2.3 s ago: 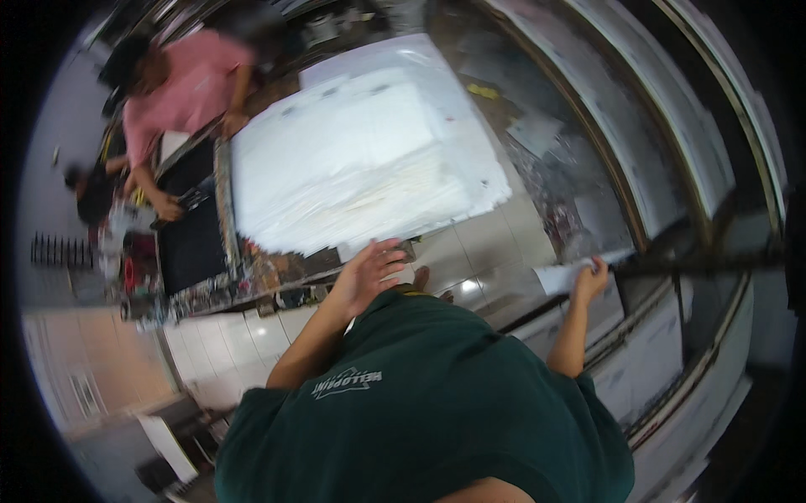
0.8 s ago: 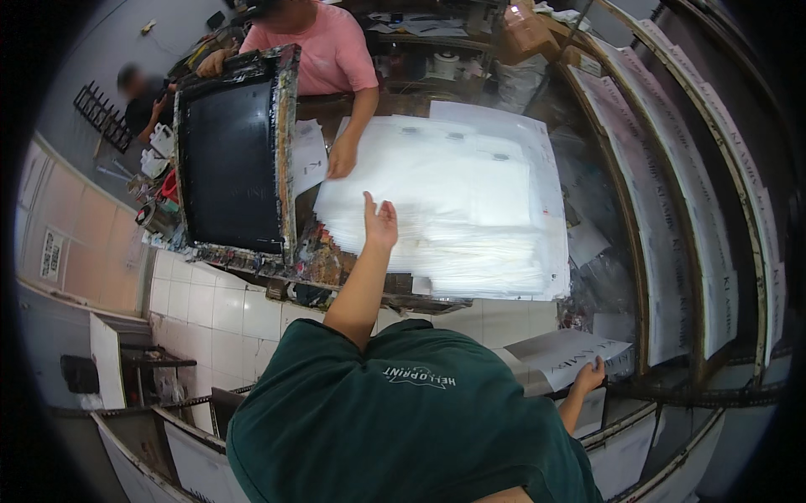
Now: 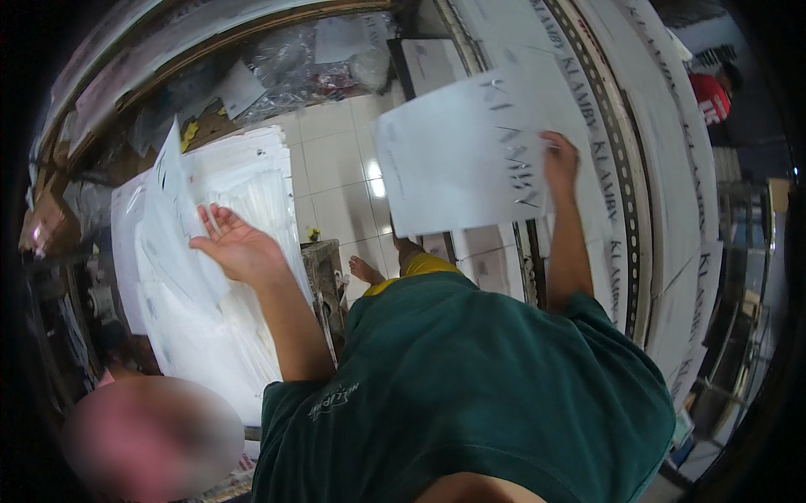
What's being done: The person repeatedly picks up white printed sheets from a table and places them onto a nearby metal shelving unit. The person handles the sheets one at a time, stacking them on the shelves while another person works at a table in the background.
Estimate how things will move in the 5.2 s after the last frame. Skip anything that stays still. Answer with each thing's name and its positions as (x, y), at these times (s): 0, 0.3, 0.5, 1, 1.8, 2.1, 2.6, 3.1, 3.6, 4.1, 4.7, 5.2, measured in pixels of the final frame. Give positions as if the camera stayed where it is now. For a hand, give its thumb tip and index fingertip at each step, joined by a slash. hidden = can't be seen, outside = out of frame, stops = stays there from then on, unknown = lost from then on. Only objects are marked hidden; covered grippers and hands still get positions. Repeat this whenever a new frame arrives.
white sheet printed KLAMBY: (463, 153) (557, 209) (567, 206) (569, 206) (572, 216) stops
white sheet printed KLAMBY: (176, 220) (290, 119) (340, 135) (411, 156) (424, 200) (429, 218) (433, 190) (397, 204) (396, 191) (410, 178) (407, 171) (410, 187)
left hand: (188, 246)/(202, 210) (284, 187)/(311, 159) (324, 189)/(351, 166) (363, 189)/(380, 177) (375, 205)/(397, 201) (378, 214)/(407, 210) (306, 292)/(331, 270) (295, 341)/(309, 312) (296, 351)/(308, 326) (276, 354)/(283, 327) (249, 380)/(252, 364) (239, 397)/(236, 375)
right hand: (552, 152)/(544, 134) (629, 207)/(627, 197) (630, 200)/(628, 191) (633, 192)/(633, 186) (445, 234)/(444, 206) (414, 208)/(413, 192) (440, 129)/(435, 114) (394, 123)/(383, 106) (405, 131)/(394, 116) (417, 126)/(406, 113) (414, 120)/(403, 107) (417, 136)/(405, 120)

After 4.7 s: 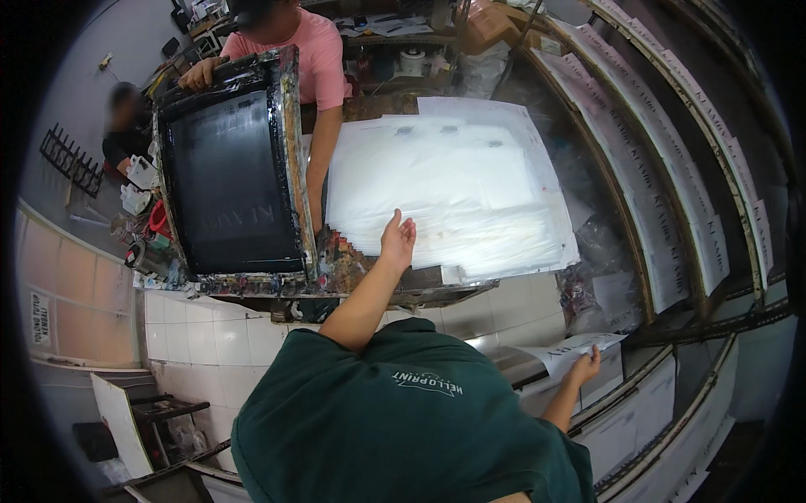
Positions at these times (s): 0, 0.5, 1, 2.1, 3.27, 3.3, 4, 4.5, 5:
white sheet printed KLAMBY: (564, 353) (559, 356) (547, 383) outside outside stops
white sheet printed KLAMBY: hidden (335, 179) (492, 202) (508, 385) (480, 386) (482, 383) (503, 411) (522, 392) (506, 390)
left hand: (398, 211)/(404, 217) (359, 192)/(373, 195) (485, 210)/(506, 222) (486, 361)/(494, 373) (474, 368)/(477, 385) (473, 368)/(476, 386) (432, 330)/(437, 337) (430, 314)/(434, 322) (422, 287)/(427, 293)
right hand: (586, 355)/(593, 346) (578, 358)/(588, 348) (538, 435)/(553, 424) outside (468, 396)/(489, 390) (468, 392)/(488, 386) (539, 410)/(551, 404) (546, 406)/(560, 397) (538, 409)/(551, 401)

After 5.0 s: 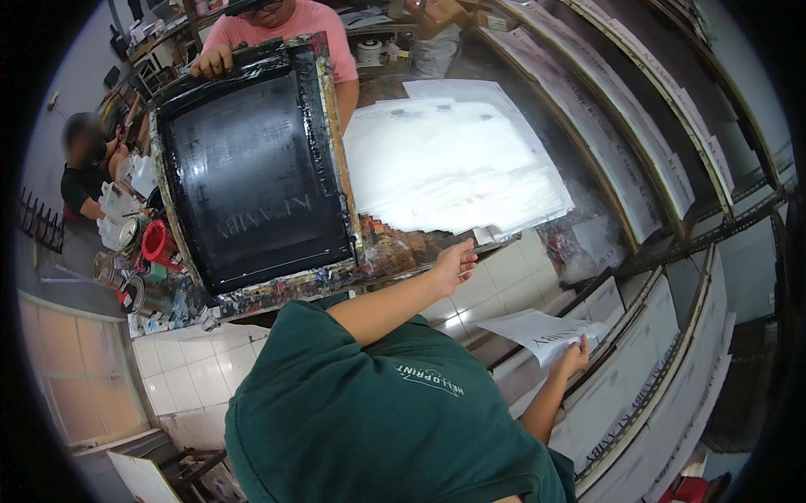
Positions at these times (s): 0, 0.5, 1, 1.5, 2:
white sheet printed KLAMBY: (542, 333) (544, 351) (540, 356) (452, 467) outside
white sheet printed KLAMBY: hidden (342, 139) (396, 150) (538, 240) (488, 334)
left hand: (471, 242)/(472, 249) (403, 193)/(413, 204) (425, 159)/(433, 163) (522, 248)/(533, 260) (480, 335)/(488, 342)
right hand: (574, 343)/(582, 334) (570, 357)/(579, 348) (549, 384)/(561, 370) outside outside

